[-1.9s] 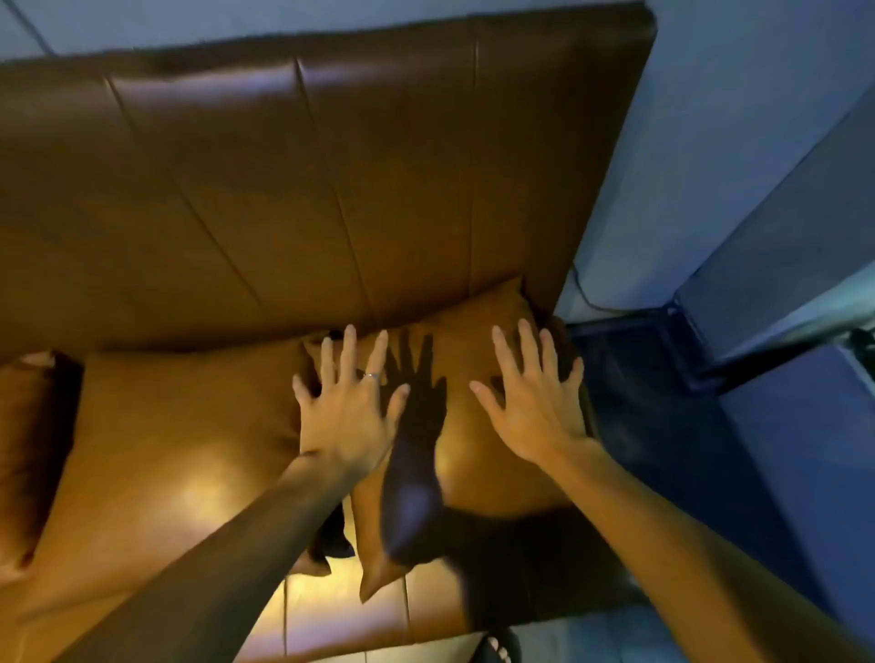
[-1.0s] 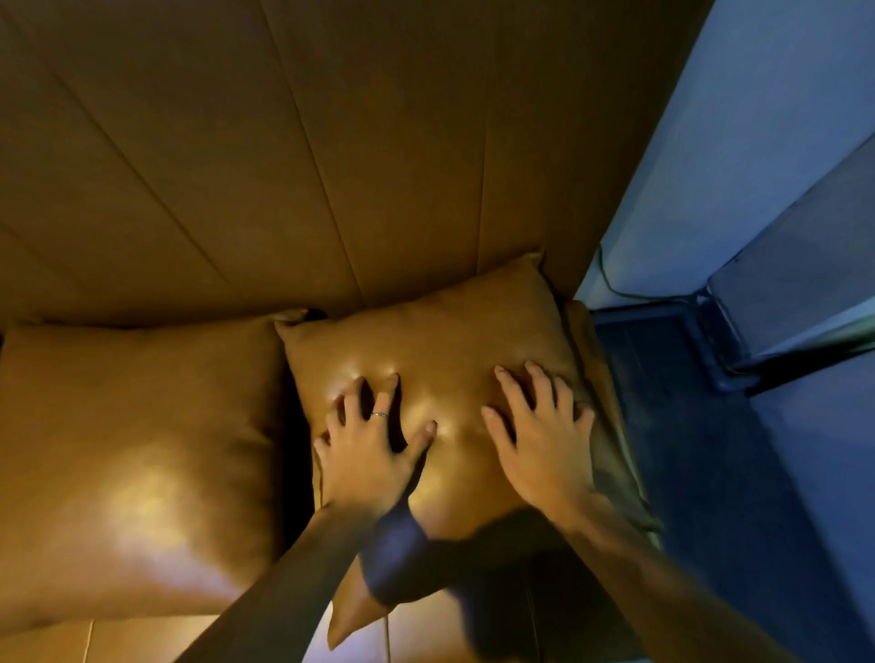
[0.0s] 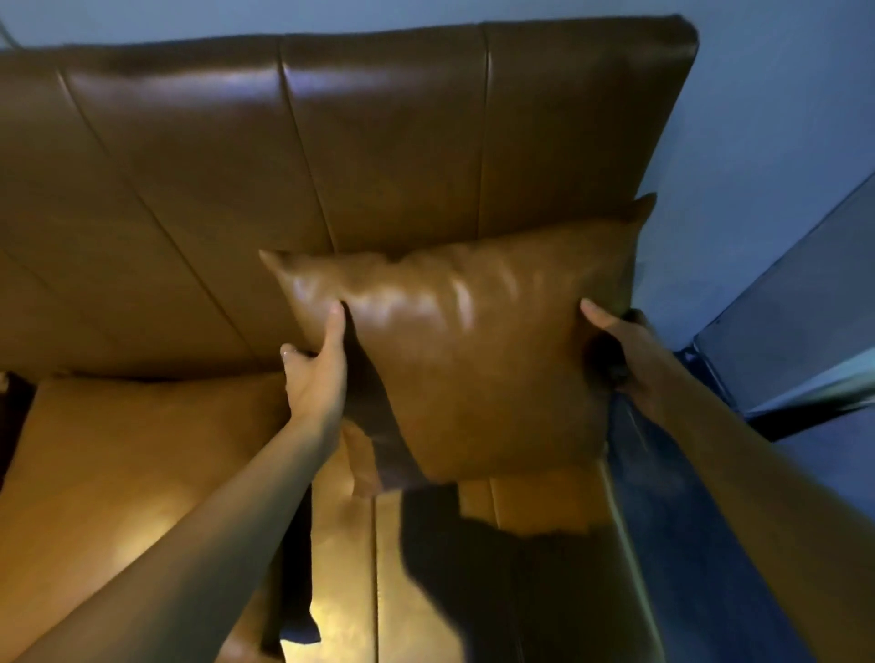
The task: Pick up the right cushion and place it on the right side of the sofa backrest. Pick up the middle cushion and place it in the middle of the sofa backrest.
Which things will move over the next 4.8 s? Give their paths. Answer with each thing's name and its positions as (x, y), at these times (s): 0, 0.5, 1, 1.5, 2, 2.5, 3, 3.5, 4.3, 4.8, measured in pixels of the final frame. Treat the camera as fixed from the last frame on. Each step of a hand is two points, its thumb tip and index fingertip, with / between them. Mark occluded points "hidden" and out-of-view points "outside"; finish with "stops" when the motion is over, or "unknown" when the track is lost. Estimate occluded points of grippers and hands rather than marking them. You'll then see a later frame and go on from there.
brown leather cushion: (472, 353) (468, 331) stops
brown leather cushion: (137, 513) (137, 513) (137, 513) (137, 513) (137, 513) (145, 516) (113, 419) (145, 354) (170, 356) (218, 343)
left hand: (329, 302)/(284, 339) (345, 259)/(300, 283) (356, 271)/(324, 287) (244, 277)/(225, 276) (59, 398)/(49, 375) (58, 431)/(34, 433) outside outside outside outside
right hand: (580, 293)/(596, 292) (576, 258)/(600, 259) (559, 254)/(594, 265) (428, 297)/(472, 219) (169, 414)/(215, 368) (206, 427)/(280, 434) (152, 372)/(242, 349) (153, 307)/(253, 295) (127, 292)/(229, 257) outside

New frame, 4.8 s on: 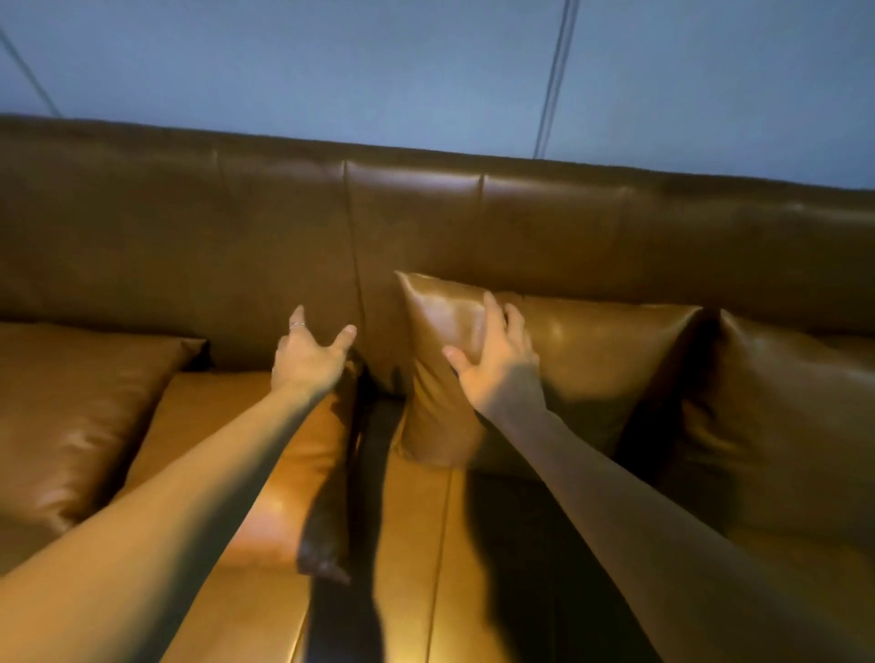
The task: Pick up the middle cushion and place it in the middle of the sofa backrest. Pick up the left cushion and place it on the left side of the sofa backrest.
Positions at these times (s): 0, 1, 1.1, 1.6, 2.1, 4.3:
brown leather cushion: (239, 465) (236, 466) (234, 458) (244, 334) (254, 336) (282, 339)
brown leather cushion: (71, 410) (71, 410) (71, 410) (71, 410) (71, 410) (113, 432)
left hand: (342, 320)/(287, 303) (192, 398)/(167, 416) (187, 382)/(168, 406) (150, 265)/(149, 302) (186, 275)/(168, 310) outside
right hand: (436, 352)/(478, 297) (296, 415)/(341, 418) (298, 417)/(340, 411) (303, 353)/(364, 332) (299, 315)/(364, 318) (118, 357)/(172, 368)

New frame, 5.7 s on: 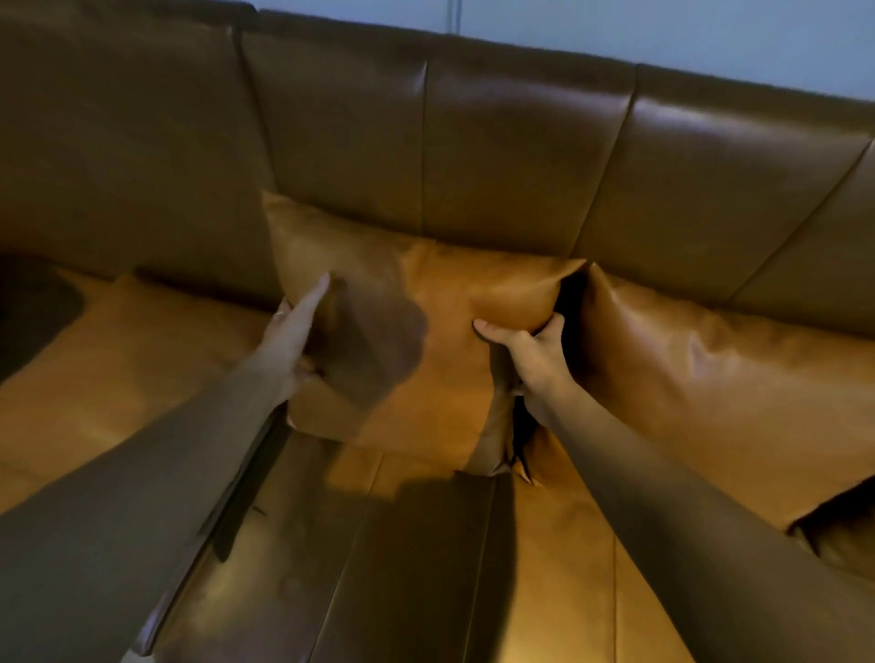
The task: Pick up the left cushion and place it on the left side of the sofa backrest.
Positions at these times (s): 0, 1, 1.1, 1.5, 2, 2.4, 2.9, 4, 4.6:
brown leather cushion: (410, 342) (400, 333) (402, 336) (415, 322) stops
brown leather cushion: (116, 376) (116, 376) (116, 376) (116, 376) (116, 376) (116, 376) (151, 396) (67, 235) (128, 250)
left hand: (331, 270)/(322, 288) (319, 275)/(290, 290) (325, 283)/(299, 294) (155, 268)/(128, 260) outside (14, 325)/(5, 333) (103, 311)/(79, 310) outside (46, 188)/(35, 230)
right hand: (480, 312)/(535, 304) (461, 306)/(529, 301) (467, 311)/(538, 296) (333, 304)/(397, 213) (61, 338)/(139, 274) (191, 349)/(251, 351) (240, 337)/(291, 361) (115, 223)/(197, 202) (155, 249)/(257, 229)

